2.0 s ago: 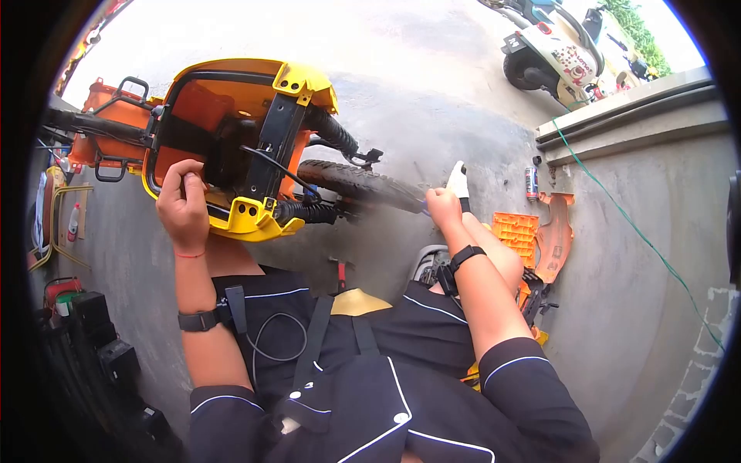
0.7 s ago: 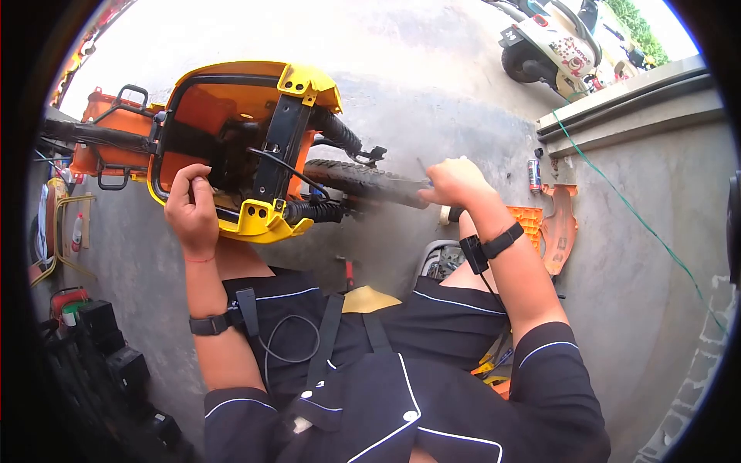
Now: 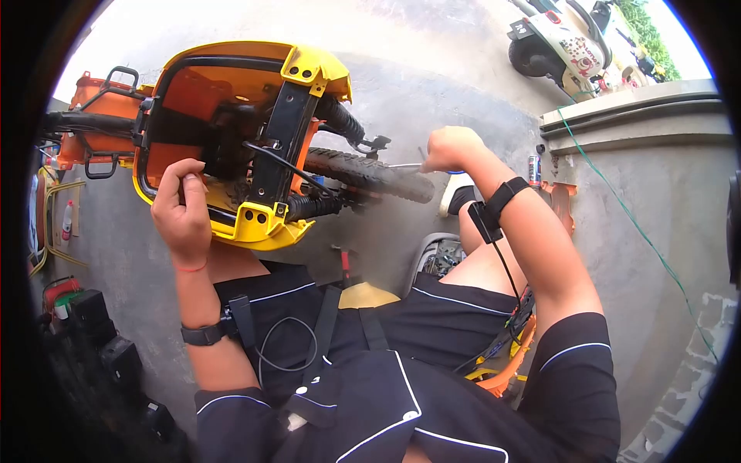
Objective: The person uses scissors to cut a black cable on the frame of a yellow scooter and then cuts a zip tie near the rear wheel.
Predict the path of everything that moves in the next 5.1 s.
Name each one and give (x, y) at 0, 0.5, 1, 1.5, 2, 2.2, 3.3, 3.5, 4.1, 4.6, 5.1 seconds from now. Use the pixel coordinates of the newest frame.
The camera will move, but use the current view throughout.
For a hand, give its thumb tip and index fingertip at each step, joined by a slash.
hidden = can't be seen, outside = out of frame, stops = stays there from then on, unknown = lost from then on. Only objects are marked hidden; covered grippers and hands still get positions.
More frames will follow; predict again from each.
blue-handled scissors: (421, 164) (412, 202) (408, 205) (408, 202) (404, 204) (398, 206) (425, 193) (396, 188) (426, 153) (445, 193) (423, 170)
left hand: (189, 173)/(200, 165) (188, 174)/(199, 164) (186, 176)/(196, 166) (184, 177)/(195, 166) (184, 177)/(194, 165) (183, 177)/(194, 165) (177, 181)/(188, 170) stops
right hand: (429, 168)/(443, 164) (415, 198)/(413, 218) (411, 201)/(405, 222) (410, 201)/(406, 221) (407, 203)/(399, 217) (401, 203)/(392, 219) (417, 195)/(411, 201) (396, 196)/(390, 202) (416, 168)/(412, 153) (454, 200)/(447, 209) (424, 177)/(427, 175)

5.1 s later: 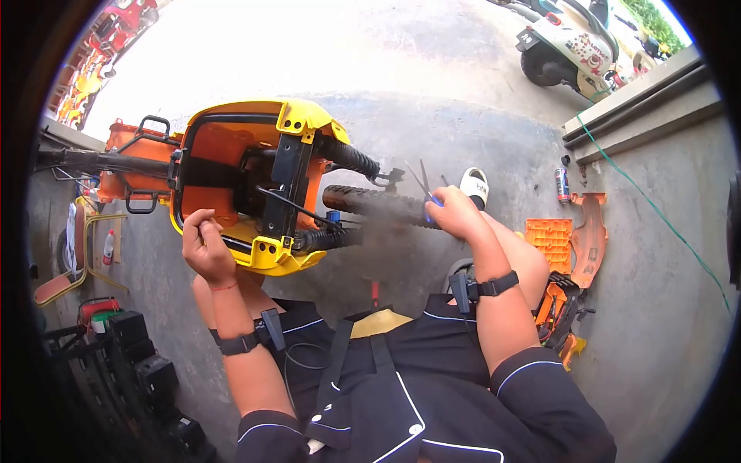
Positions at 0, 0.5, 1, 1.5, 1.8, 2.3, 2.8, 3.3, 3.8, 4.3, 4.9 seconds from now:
blue-handled scissors: (430, 197) (424, 198) (416, 196) (401, 205) (400, 206) (405, 205) (428, 202) (446, 219) (439, 214) (438, 205) (435, 224)
left hand: (204, 221)/(211, 211) (203, 223)/(211, 213) (205, 222)/(212, 212) (204, 222)/(212, 210) (204, 222)/(212, 211) (204, 222)/(212, 212) (205, 222)/(212, 212) (204, 221)/(213, 212) (204, 221)/(212, 210) (211, 214)/(219, 205) (220, 205)/(227, 197)
right hand: (430, 204)/(435, 202) (421, 203)/(428, 201) (409, 204)/(422, 197) (412, 215)/(415, 208) (395, 212)/(414, 200) (410, 222)/(416, 208) (435, 220)/(437, 208) (458, 230)/(456, 225) (448, 220)/(447, 217) (453, 218)/(449, 211) (436, 244)/(439, 217)

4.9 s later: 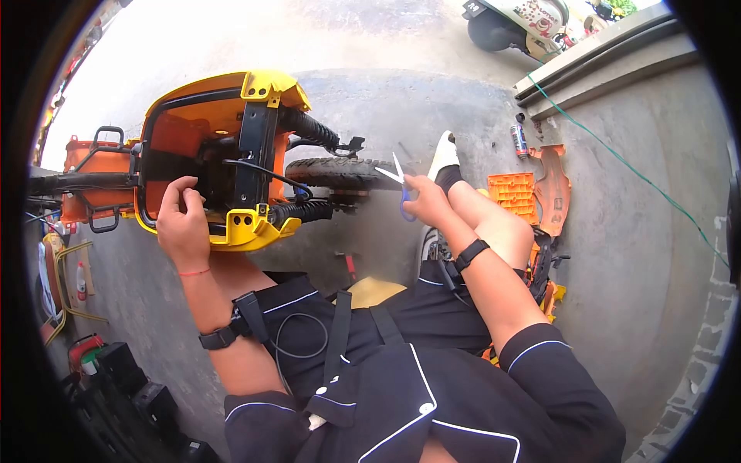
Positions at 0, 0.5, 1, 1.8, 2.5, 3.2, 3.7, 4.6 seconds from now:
blue-handled scissors: (403, 183) (401, 188) (396, 191) (393, 195) (390, 193) (394, 196) (393, 192) (388, 189)
right hand: (407, 203)/(406, 176) (402, 203)/(408, 181) (389, 210)/(400, 190) (381, 206)/(400, 187) (380, 200)/(397, 191) (404, 209)/(405, 200) (403, 207)/(406, 202) (397, 204)/(397, 190)

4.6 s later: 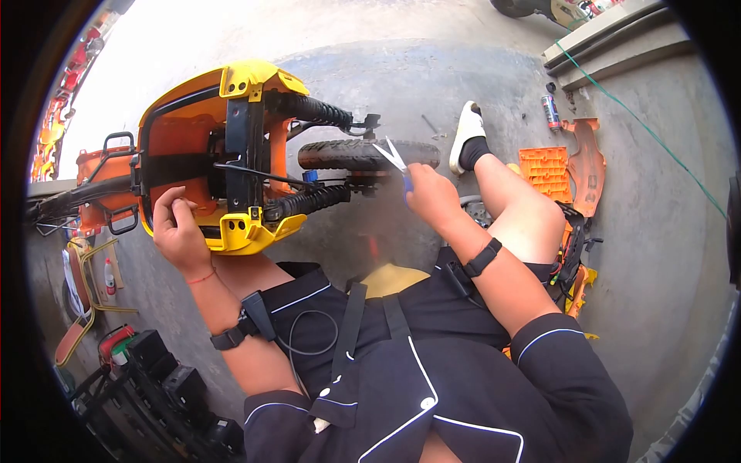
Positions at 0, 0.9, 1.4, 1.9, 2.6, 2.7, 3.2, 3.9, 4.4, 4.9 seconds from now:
blue-handled scissors: (404, 171) (407, 165) (401, 165) (396, 161) (402, 167) (400, 166) (397, 162) (410, 155) (401, 153) (401, 172)
right hand: (414, 188)/(414, 172) (415, 173)/(418, 169) (408, 178)/(413, 171) (407, 178)/(409, 173) (408, 179)/(415, 171) (406, 179)/(411, 172) (407, 177)/(410, 175) (425, 169)/(417, 147) (418, 168)/(407, 145) (413, 192)/(408, 168)

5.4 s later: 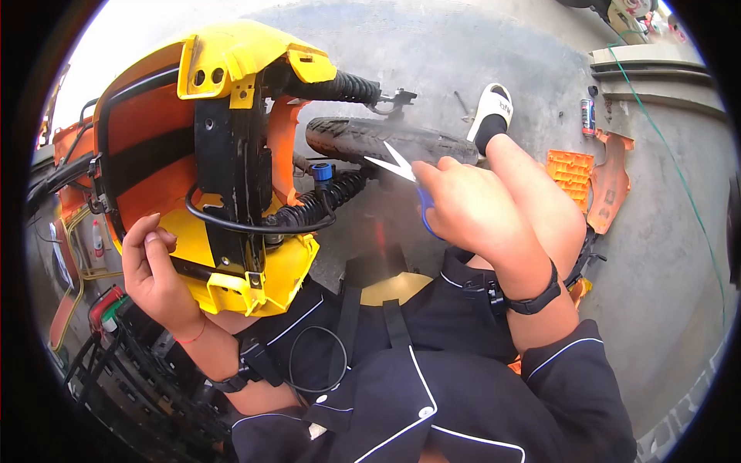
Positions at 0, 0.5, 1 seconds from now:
right hand: (440, 196)/(434, 183) (440, 200)/(420, 164) (435, 196)/(412, 163)

